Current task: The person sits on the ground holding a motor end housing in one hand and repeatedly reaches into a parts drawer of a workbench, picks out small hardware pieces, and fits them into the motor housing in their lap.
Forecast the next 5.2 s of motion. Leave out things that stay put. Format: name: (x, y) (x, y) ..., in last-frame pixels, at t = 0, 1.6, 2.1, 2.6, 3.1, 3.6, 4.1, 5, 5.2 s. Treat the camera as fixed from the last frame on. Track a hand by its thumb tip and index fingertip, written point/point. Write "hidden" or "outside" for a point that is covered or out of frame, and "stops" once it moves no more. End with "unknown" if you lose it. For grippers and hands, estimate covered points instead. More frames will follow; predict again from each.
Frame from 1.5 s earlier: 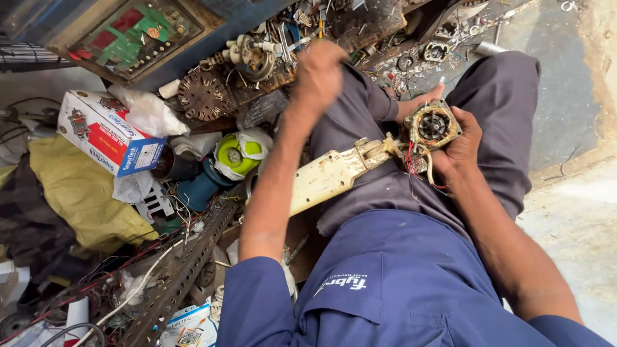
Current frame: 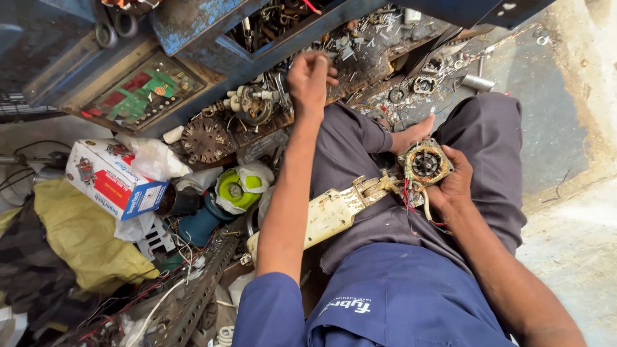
fan motor housing with cream arm: (426, 164) (427, 162) (429, 158) (431, 158) (431, 156) (432, 154) stops
left hand: (321, 58)/(323, 55) outside (271, 4)/(268, 10) (325, 74)/(315, 41) (328, 78)/(330, 46) (292, 98)/(283, 71) (297, 86)/(291, 66) unknown
right hand: (446, 146)/(426, 141) (448, 144)/(428, 139) (451, 141)/(430, 138) (451, 140)/(428, 134) (451, 138)/(430, 133) stops

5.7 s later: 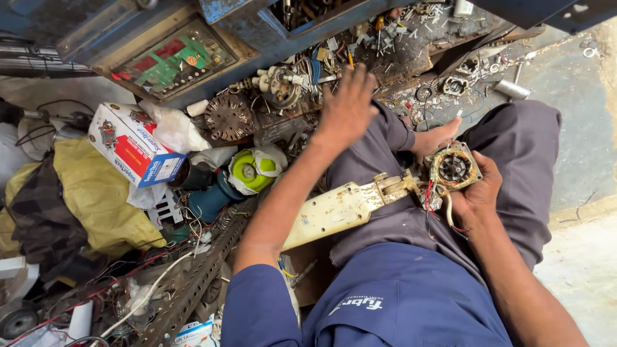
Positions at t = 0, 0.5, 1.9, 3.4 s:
left hand: (371, 101)/(364, 70) (377, 97)/(341, 56) (323, 76)/(325, 67) unknown

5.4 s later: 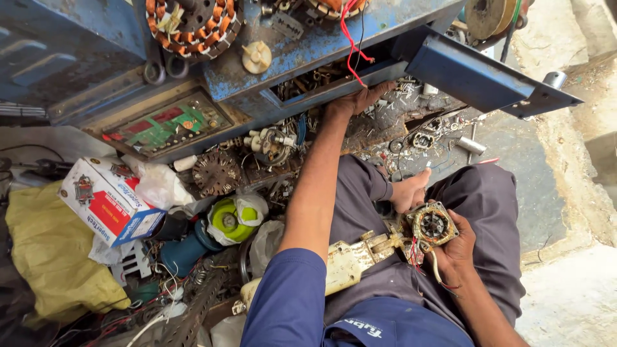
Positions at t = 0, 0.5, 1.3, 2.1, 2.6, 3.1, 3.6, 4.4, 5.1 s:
fan motor housing with cream arm: (433, 226) (435, 225) (437, 223) (426, 225) (427, 224) (426, 215) (434, 209) stops
left hand: (373, 98)/(380, 73) (394, 90)/(387, 69) (400, 84)/(387, 68) (379, 98)/(371, 81) (364, 113)/(353, 81) (332, 108)/(336, 99) (327, 112)/(339, 112) (313, 113)/(313, 111) (395, 124)/(386, 92)
right hand: (451, 210)/(432, 203) (453, 211)/(435, 203) (455, 210)/(437, 203) (447, 213)/(429, 207) (454, 214)/(437, 196) (449, 205)/(431, 201) (455, 196)/(434, 190) stops

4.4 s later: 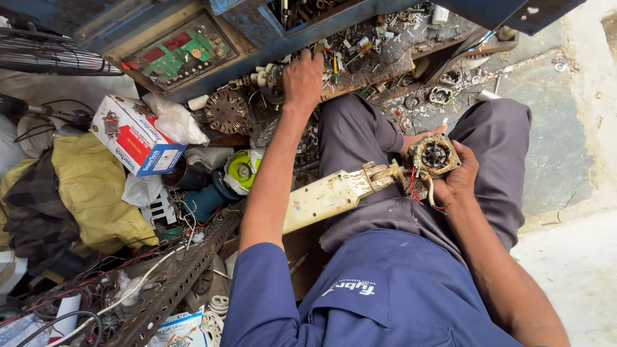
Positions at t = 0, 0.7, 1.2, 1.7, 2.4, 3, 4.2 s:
fan motor housing with cream arm: (435, 155) (436, 157) (435, 155) (434, 155) (435, 158) (433, 160) (432, 174)
left hand: (314, 61)/(314, 59) (395, 68)/(388, 34) (390, 58)/(363, 24) (335, 77)/(316, 52) (362, 66)/(354, 40) (361, 61)/(354, 38) (425, 23)/outside
right hand: (456, 141)/(433, 136) (457, 142)/(435, 136) (456, 144)/(436, 140) (455, 142)/(435, 138) (455, 144)/(436, 140) (454, 145)/(435, 142) (457, 164)/(440, 158)

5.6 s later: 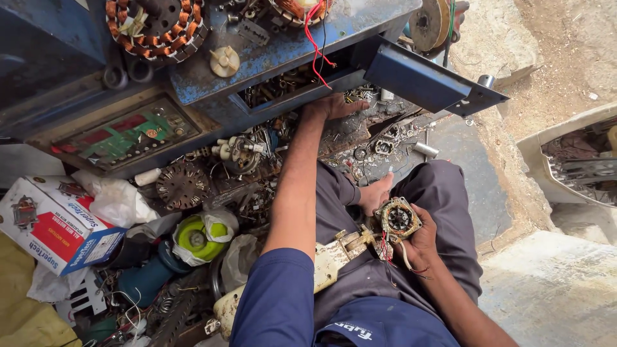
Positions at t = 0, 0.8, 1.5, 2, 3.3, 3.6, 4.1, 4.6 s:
left hand: (368, 107)/(355, 72) (347, 117)/(328, 89) (305, 122)/(306, 113) (290, 120)/(291, 122) (315, 118)/(315, 115) (318, 117)/(313, 115) (297, 127)/(295, 128) (311, 115)/(316, 103)

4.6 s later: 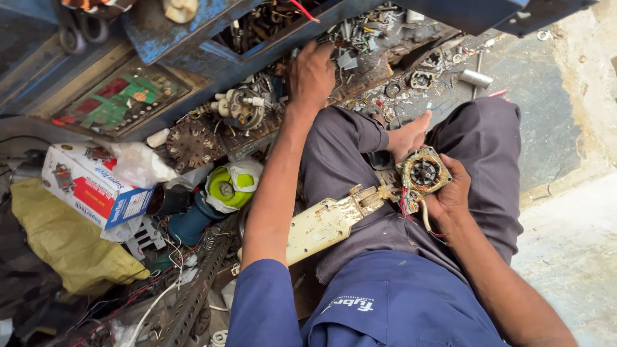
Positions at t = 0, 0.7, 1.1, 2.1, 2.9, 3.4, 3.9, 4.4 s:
fan motor housing with cream arm: (424, 172) (424, 173) (426, 171) (424, 173) (423, 166) (424, 172) (423, 173) (431, 182)
small metal hardware piece: hidden hidden hidden hidden (420, 175) (428, 177) (428, 183) (435, 191)
left hand: (326, 56)/(332, 41) (307, 61)/(305, 45) (316, 58)/(315, 38) (331, 44)/(331, 42) (410, 175)/(418, 167) (421, 178)/(430, 172) (424, 184)/(432, 176) (431, 197)/(439, 181)

